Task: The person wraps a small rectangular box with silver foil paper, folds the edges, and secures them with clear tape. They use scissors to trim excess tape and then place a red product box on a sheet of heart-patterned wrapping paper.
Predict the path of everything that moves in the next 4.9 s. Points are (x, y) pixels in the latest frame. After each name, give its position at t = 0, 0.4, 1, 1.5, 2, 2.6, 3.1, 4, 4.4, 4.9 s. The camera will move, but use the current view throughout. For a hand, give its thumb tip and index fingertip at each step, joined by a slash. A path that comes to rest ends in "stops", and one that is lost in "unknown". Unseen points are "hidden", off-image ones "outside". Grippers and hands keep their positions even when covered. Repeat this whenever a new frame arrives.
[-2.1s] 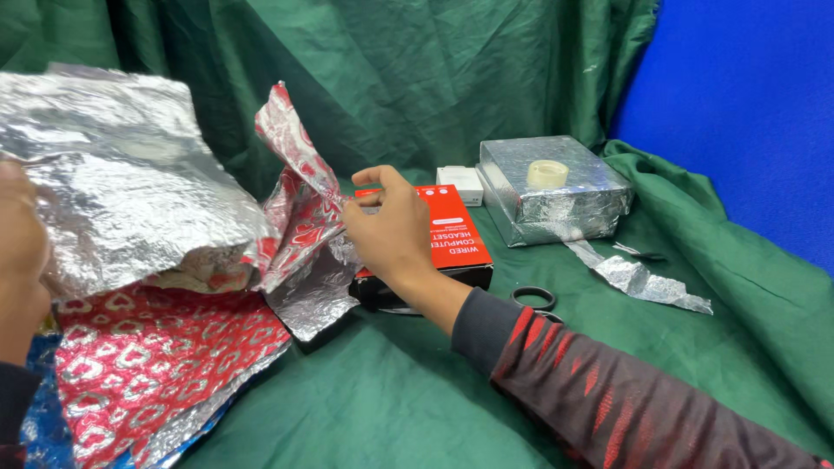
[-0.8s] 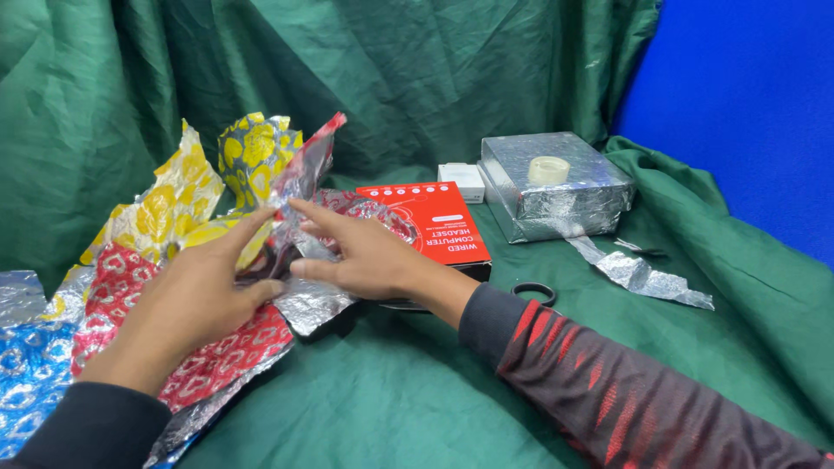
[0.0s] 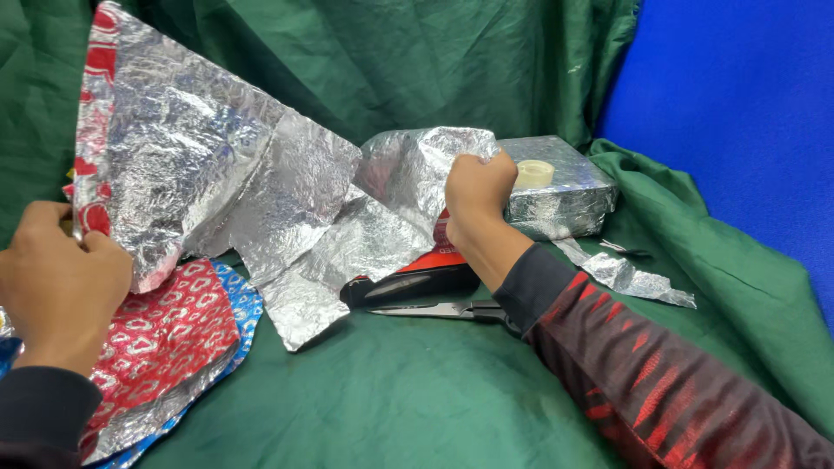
red headset box: (417, 267) (417, 267) (417, 267) (417, 267) (417, 267) hidden hidden hidden hidden (452, 168)
silver wrapping sheet with large red hearts: (202, 156) (174, 164) (225, 125) (328, 195) (391, 77) (392, 209) (390, 216) (409, 208) (407, 199) (447, 91)
crumpled foil sheet with large red hearts: (371, 228) (365, 228) (247, 270) (167, 213) (201, 235) (297, 228) (297, 228) (297, 228) hidden hidden
yellow patterned foil sheet: (226, 211) (226, 211) (226, 211) (226, 211) (226, 211) (226, 211) (226, 211) (275, 222) (275, 249) (275, 249)
left hand: (88, 237)/(69, 218) (57, 212)/(63, 218) (173, 147)/(183, 139) (319, 282)/(299, 209) (225, 303)/(211, 265) (327, 234)/(308, 238) (302, 259)/(279, 235) (309, 190)/(293, 209) (352, 207)/(353, 227) (326, 144)/(347, 180)
right hand: (463, 161)/(463, 153) (441, 167)/(438, 153) (245, 338)/(243, 283) (385, 144)/(370, 147) (455, 158)/(415, 130) (388, 312)/(376, 242) (396, 305)/(392, 242) (401, 284)/(397, 224) (407, 275)/(398, 210) (441, 183)/(450, 154)

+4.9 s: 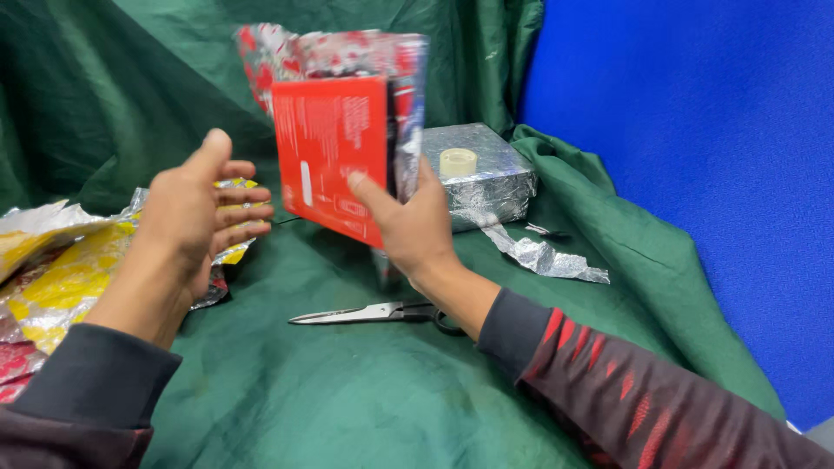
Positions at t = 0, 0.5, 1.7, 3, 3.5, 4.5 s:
red headset box: (334, 159) (328, 173) (347, 273) (323, 270) (327, 278) (321, 269)
silver wrapping sheet with large red hearts: (352, 78) (316, 237) (325, 287) (280, 311) (284, 302) (276, 329)
black-handled scissors: (384, 313) hidden (526, 307) (558, 288) stops
left hand: (221, 137)/(257, 177) (283, 174)/(305, 170) (291, 247)/(304, 261) (255, 241)/(276, 257) (239, 265)/(260, 254) (225, 240)/(241, 260)
right hand: (353, 177)/(363, 146) (397, 178)/(353, 180) (561, 312)/(535, 266) (296, 347)/(346, 242) (383, 344)/(313, 266) (413, 281)/(360, 257)

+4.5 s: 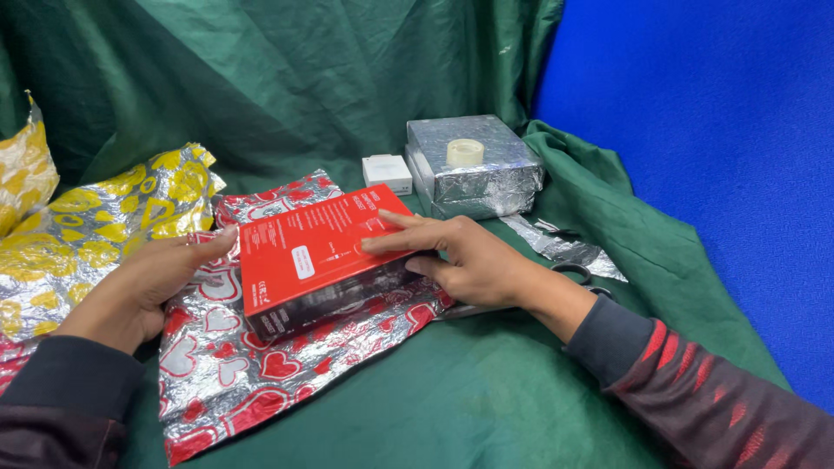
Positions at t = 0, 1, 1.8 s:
red headset box: (332, 258) (328, 274) (318, 286)
silver wrapping sheet with large red hearts: (280, 319) (287, 299) (280, 312)
black-handled scissors: (563, 280) (563, 280) (578, 300)
left hand: (229, 229)/(245, 249) (234, 195)/(200, 184) (320, 333)/(321, 243)
right hand: (421, 272)/(368, 248) (434, 279)/(387, 261) (488, 273)/(485, 244)

